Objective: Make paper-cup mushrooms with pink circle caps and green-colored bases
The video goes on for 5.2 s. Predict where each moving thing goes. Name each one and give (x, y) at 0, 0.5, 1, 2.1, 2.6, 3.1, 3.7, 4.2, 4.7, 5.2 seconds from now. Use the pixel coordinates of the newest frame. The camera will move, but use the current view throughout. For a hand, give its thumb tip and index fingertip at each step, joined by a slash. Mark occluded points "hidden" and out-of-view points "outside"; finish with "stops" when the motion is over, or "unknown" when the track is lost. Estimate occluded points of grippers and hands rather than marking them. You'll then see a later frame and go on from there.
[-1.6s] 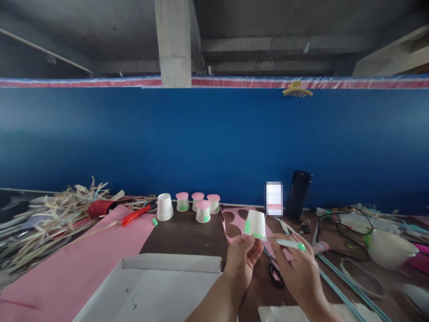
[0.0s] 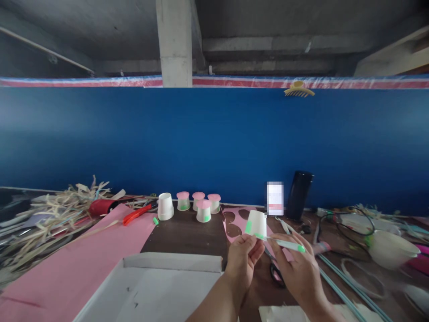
white paper cup with green coloring: (256, 224) (256, 224) (257, 224) (254, 223) (256, 224) (250, 223) (238, 213) (259, 220) (263, 226) (266, 231)
white marker with green end: (286, 244) (286, 244) (287, 244) (291, 245) (286, 245) (294, 243) (282, 238) (277, 240) (279, 241) (280, 244)
left hand: (255, 236)/(253, 239) (253, 236)/(253, 238) (255, 236)/(253, 240) (257, 236)/(254, 238) (258, 237)/(256, 241) (248, 233)/(247, 235) (240, 226)/(238, 226) (257, 236)/(256, 237) (263, 238)/(267, 236) (244, 227)/(270, 232)
right hand: (270, 245)/(269, 239) (271, 244)/(269, 239) (270, 245)/(268, 239) (275, 244)/(272, 237) (268, 246)/(267, 238) (278, 242)/(276, 235) (274, 237)/(271, 238) (274, 237)/(271, 237) (278, 234)/(278, 239) (279, 234)/(280, 239)

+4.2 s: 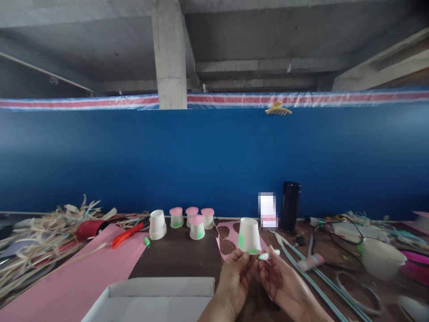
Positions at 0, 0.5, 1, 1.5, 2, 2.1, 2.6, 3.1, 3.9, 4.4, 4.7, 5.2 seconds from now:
white paper cup with green coloring: (249, 235) (254, 241) (257, 246) (250, 246) (242, 244) (244, 247) (248, 252) (250, 252) stops
white marker with green end: (269, 255) (271, 256) (272, 260) (269, 261) (287, 247) (289, 246) (290, 247) (287, 256) (286, 257) stops
left hand: (248, 253)/(247, 253) (253, 255)/(257, 252) (235, 244)/(260, 247) (234, 244)/(249, 245) (227, 241)/(238, 240) (229, 243)/(238, 241) (234, 246)/(239, 243) (240, 248)/(244, 246) (238, 247)/(242, 250) (236, 247)/(244, 254) stops
right hand: (266, 252)/(263, 253) (269, 249)/(269, 255) (270, 249)/(272, 255) (266, 250)/(264, 255) (283, 244)/(278, 242) (287, 242)/(280, 240) (282, 244)/(278, 240) (272, 255)/(269, 246) (272, 256)/(268, 247) stops

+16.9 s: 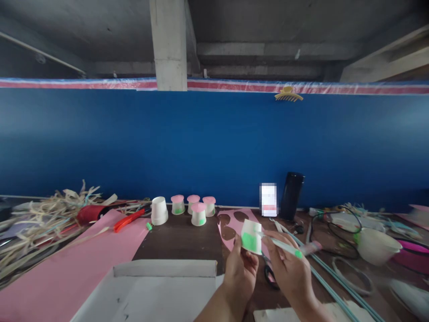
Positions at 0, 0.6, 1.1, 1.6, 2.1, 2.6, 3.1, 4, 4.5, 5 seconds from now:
white marker with green end: (282, 244) (283, 243) (285, 244) (285, 243) (285, 243) (287, 244) (288, 243) (285, 244) (284, 245) (301, 244)
right hand: (268, 242)/(264, 235) (270, 242)/(265, 237) (270, 241)/(266, 233) (270, 240)/(267, 233) (271, 240)/(267, 236) (273, 240)/(268, 235) (273, 240)/(269, 233) (270, 240)/(265, 235) (268, 242)/(264, 236) (284, 238)/(281, 230)

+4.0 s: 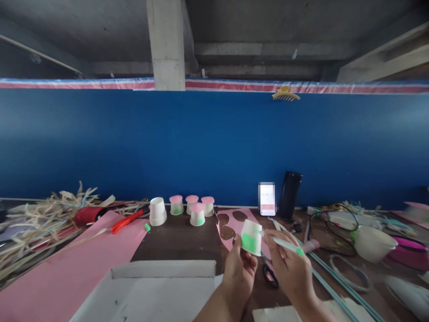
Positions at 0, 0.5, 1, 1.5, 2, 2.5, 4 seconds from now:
white marker with green end: (283, 242) (282, 244) (298, 242) (291, 243) (286, 242) stops
left hand: (237, 234)/(241, 238) (236, 234)/(241, 238) (236, 234)/(240, 239) (239, 235)/(242, 239) (241, 236)/(245, 242) (243, 236)/(248, 244) (245, 238)/(252, 244)
right hand: (268, 240)/(263, 235) (267, 241)/(262, 236) (282, 236)/(279, 229) (277, 239)/(274, 228) (274, 240)/(270, 229) stops

